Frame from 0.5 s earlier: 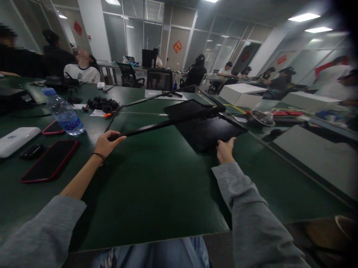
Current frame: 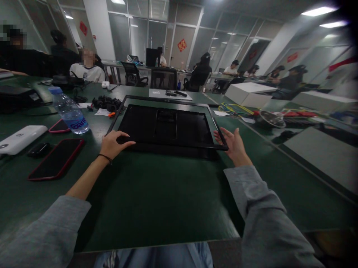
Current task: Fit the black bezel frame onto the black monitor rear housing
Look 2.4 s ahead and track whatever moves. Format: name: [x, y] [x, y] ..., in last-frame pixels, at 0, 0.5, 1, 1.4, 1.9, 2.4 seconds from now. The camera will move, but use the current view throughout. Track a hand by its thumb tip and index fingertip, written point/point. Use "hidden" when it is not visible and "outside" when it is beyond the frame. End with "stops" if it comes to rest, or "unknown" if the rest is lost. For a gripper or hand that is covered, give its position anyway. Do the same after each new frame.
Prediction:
black bezel frame: [166, 122] [166, 125] [165, 129] [165, 129] [163, 129] [162, 130]
left hand: [134, 141]/[127, 138] [135, 147]/[130, 144] [137, 147]/[131, 152] [120, 136]/[115, 134] [118, 138]/[113, 136] [121, 132]/[111, 122]
right hand: [232, 127]/[218, 129] [212, 136]/[216, 126] [211, 140]/[212, 133] [213, 140]/[212, 133] [210, 140]/[210, 133] [205, 134]/[215, 124]

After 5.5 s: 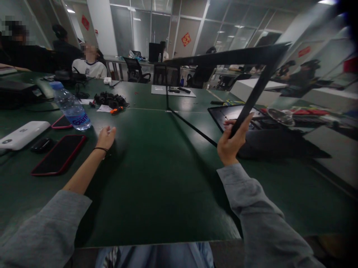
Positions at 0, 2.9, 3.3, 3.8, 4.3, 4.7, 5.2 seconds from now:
black bezel frame: [215, 93] [172, 115] [173, 116] [169, 124] [168, 126] stops
black monitor rear housing: [258, 134] [210, 122] [171, 128] stops
left hand: [114, 128]/[110, 125] [133, 138]/[127, 136] [134, 138]/[127, 135] [136, 144]/[131, 140] [129, 135]/[127, 130] [121, 134]/[119, 131] [122, 138]/[119, 136]
right hand: [231, 127]/[249, 112] [227, 136]/[242, 129] [218, 131]/[218, 128] [215, 139]/[215, 126] [215, 139]/[217, 128] [216, 137]/[216, 130] [219, 137]/[218, 131]

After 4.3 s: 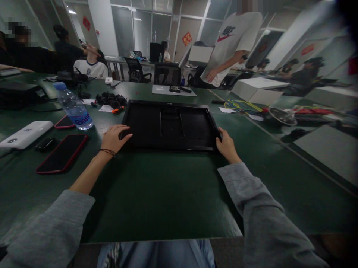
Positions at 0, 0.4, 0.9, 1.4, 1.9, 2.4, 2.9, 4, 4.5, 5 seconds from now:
black monitor rear housing: [170, 127] [170, 127] [170, 127] [171, 128] [169, 128] [169, 127] [165, 129] hidden [262, 134] [262, 134]
left hand: [131, 134]/[129, 129] [122, 133]/[120, 130] [124, 137]/[121, 135] [125, 134]/[122, 135] [124, 131]/[116, 124] [132, 136]/[127, 125] [114, 128]/[111, 126] [114, 129]/[112, 127] stops
right hand: [216, 138]/[217, 128] [217, 136]/[216, 129] [220, 137]/[219, 130] [218, 138]/[218, 131] [215, 135]/[220, 127] [213, 133]/[221, 126] [209, 134]/[210, 129] unknown

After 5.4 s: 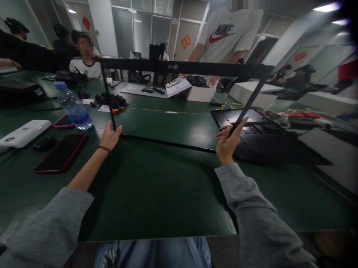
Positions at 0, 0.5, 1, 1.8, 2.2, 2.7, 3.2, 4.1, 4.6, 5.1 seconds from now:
black bezel frame: [176, 106] [169, 125] [166, 133] [166, 136] [174, 107] [168, 127] [168, 135] [164, 124] [170, 113] [173, 108]
black monitor rear housing: [257, 136] [257, 136] [257, 136] [257, 136] [257, 136] [257, 136] [257, 136] [257, 136] [223, 129] [192, 123]
left hand: [120, 127]/[112, 121] [120, 134]/[119, 130] [122, 138]/[121, 133] [121, 138]/[122, 132] [118, 127]/[121, 120] [122, 136]/[128, 134] [136, 143]/[135, 136] [136, 139]/[131, 137] [133, 133]/[128, 132] [131, 131]/[126, 128]
right hand: [231, 129]/[249, 117] [217, 135]/[223, 127] [211, 139]/[213, 134] [213, 144]/[213, 142] unknown

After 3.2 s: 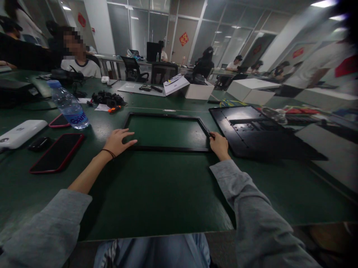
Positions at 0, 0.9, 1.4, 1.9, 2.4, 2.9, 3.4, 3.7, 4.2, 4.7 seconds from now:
black bezel frame: [166, 132] [161, 122] [167, 110] [170, 105] [168, 118] [169, 120] [167, 123] stops
black monitor rear housing: [254, 132] [254, 132] [221, 126] [189, 120] [168, 124] stops
left hand: [134, 141]/[133, 135] [134, 138]/[128, 136] [130, 131]/[125, 130] [128, 129]/[123, 126] [136, 136]/[130, 132] [135, 140]/[132, 137] [133, 136]/[130, 139] [133, 136]/[130, 139] [121, 133]/[120, 127] [121, 134]/[118, 126]
right hand: [212, 137]/[211, 133] [276, 153]/[304, 162] unknown

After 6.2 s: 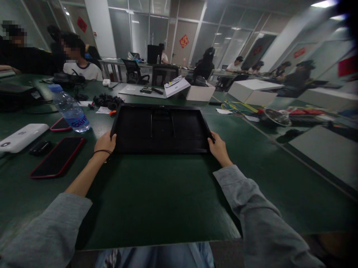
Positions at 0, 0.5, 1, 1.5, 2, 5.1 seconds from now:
black monitor rear housing: [162, 130] [162, 130] [162, 130] [162, 130] [162, 129] [254, 134]
left hand: [115, 135]/[114, 134] [116, 130]/[110, 122] [132, 139]/[131, 131] [116, 133]/[114, 129] [115, 134]/[115, 129] [113, 128]/[106, 124]
right hand: [209, 138]/[209, 131] [211, 135]/[216, 126] [194, 140]/[196, 131] [209, 139]/[209, 131] [210, 140]/[209, 131] unknown

